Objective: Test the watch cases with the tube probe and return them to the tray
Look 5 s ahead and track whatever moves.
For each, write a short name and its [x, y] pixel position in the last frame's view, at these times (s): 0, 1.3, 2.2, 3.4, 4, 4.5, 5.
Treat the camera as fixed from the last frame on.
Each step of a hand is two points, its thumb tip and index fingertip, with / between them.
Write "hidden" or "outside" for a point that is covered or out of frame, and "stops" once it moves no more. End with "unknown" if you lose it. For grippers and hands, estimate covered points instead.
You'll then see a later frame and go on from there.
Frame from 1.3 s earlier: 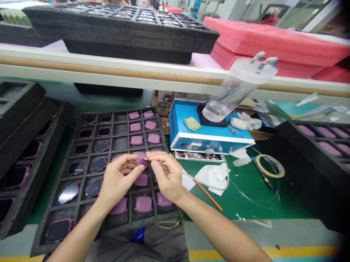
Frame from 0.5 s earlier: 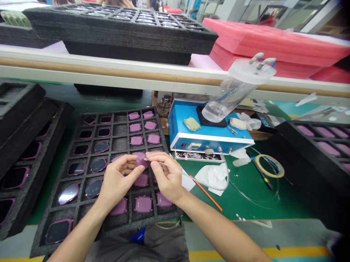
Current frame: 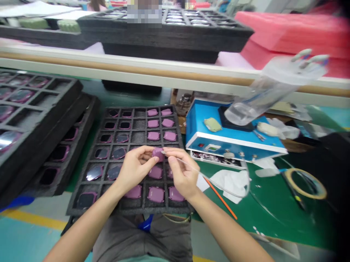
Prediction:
clear tube probe: [184, 162] [180, 162] [180, 158] [178, 158] [181, 157] stops
purple watch case: [158, 154] [138, 139] stops
left hand: [158, 158]/[156, 152] [108, 193]/[119, 182] [160, 156]/[159, 147] [160, 157]/[159, 147] [161, 153]/[158, 145] stops

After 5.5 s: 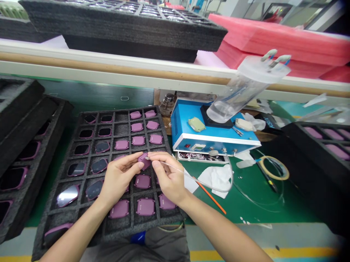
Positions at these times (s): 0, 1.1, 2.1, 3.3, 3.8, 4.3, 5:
purple watch case: [144, 160] [144, 162] [122, 133] stops
purple watch case: [95, 189] [95, 189] hidden [142, 161] stops
left hand: [148, 162]/[143, 152] [144, 162]/[144, 154] [94, 195]/[101, 185] [151, 166]/[149, 156] stops

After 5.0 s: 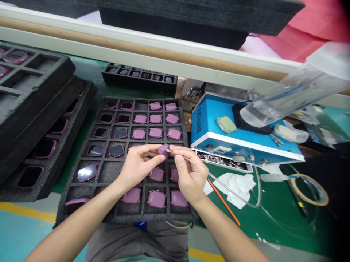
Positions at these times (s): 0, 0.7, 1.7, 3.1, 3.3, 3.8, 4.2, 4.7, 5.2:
purple watch case: [164, 151] [165, 149] [164, 150] [141, 107] stops
purple watch case: [116, 151] [116, 151] [116, 151] [116, 151] [127, 151] [163, 152] stops
left hand: [168, 157]/[166, 147] [169, 156]/[166, 144] [168, 156]/[166, 146] [127, 135]/[132, 130] [116, 155]/[120, 151] [166, 155]/[166, 147] stops
right hand: [177, 156]/[171, 153] [177, 155]/[172, 151] [176, 154]/[171, 151] [175, 161]/[170, 158] [173, 162]/[167, 159] [180, 157]/[175, 154] stops

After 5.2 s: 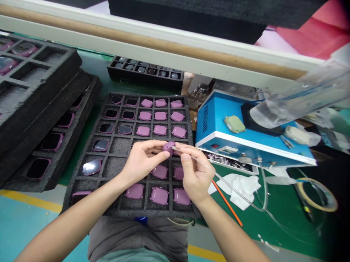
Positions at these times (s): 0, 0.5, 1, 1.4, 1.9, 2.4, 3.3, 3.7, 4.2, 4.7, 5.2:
clear tube probe: [195, 159] [199, 158] [197, 158] [197, 158] [198, 158] [199, 167] [195, 163] [201, 163] [198, 160] stops
purple watch case: [169, 148] [168, 145] [166, 146] [166, 146] [166, 146] [149, 148] [114, 194] stops
purple watch case: [124, 130] [124, 130] [124, 130] [124, 130] [124, 130] hidden hidden [162, 142] [171, 148] stops
left hand: [173, 155]/[172, 145] [177, 151]/[171, 142] [176, 152]/[170, 143] [177, 152]/[170, 143] [177, 152]/[170, 142] [147, 158]/[153, 148] [127, 134]/[127, 129] [162, 144]/[162, 136] [178, 154]/[175, 143] stops
right hand: [184, 155]/[179, 151] [184, 152]/[178, 147] [183, 152]/[178, 149] [183, 152]/[177, 148] [183, 152]/[177, 148] [186, 161]/[182, 157] [181, 159]/[176, 155] [188, 158]/[183, 154] [186, 155]/[182, 151] stops

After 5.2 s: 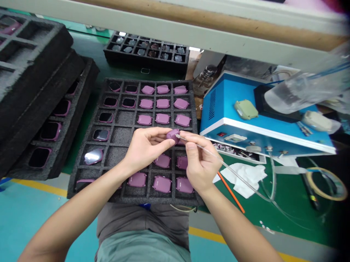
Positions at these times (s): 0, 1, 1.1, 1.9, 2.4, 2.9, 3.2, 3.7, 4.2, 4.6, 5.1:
clear tube probe: [201, 147] [204, 147] [204, 146] [203, 146] [203, 146] [202, 146] [203, 147] [199, 154] [199, 151] [203, 149] [201, 147]
purple watch case: [173, 135] [172, 133] [172, 132] [171, 133] [171, 133] [170, 133] [171, 134] [117, 162] [116, 153] stops
purple watch case: [129, 103] [129, 103] [129, 103] [129, 103] [129, 103] [129, 103] [129, 103] [129, 103] [127, 105] [169, 137] [172, 137]
left hand: [180, 142]/[178, 132] [181, 140]/[175, 128] [182, 140]/[175, 129] [180, 140]/[174, 129] [180, 140]/[175, 129] [179, 140]/[174, 129] [180, 140]/[176, 129] [118, 162]/[129, 159] [128, 105]/[132, 101] [175, 140]/[171, 130] [181, 143]/[176, 132]

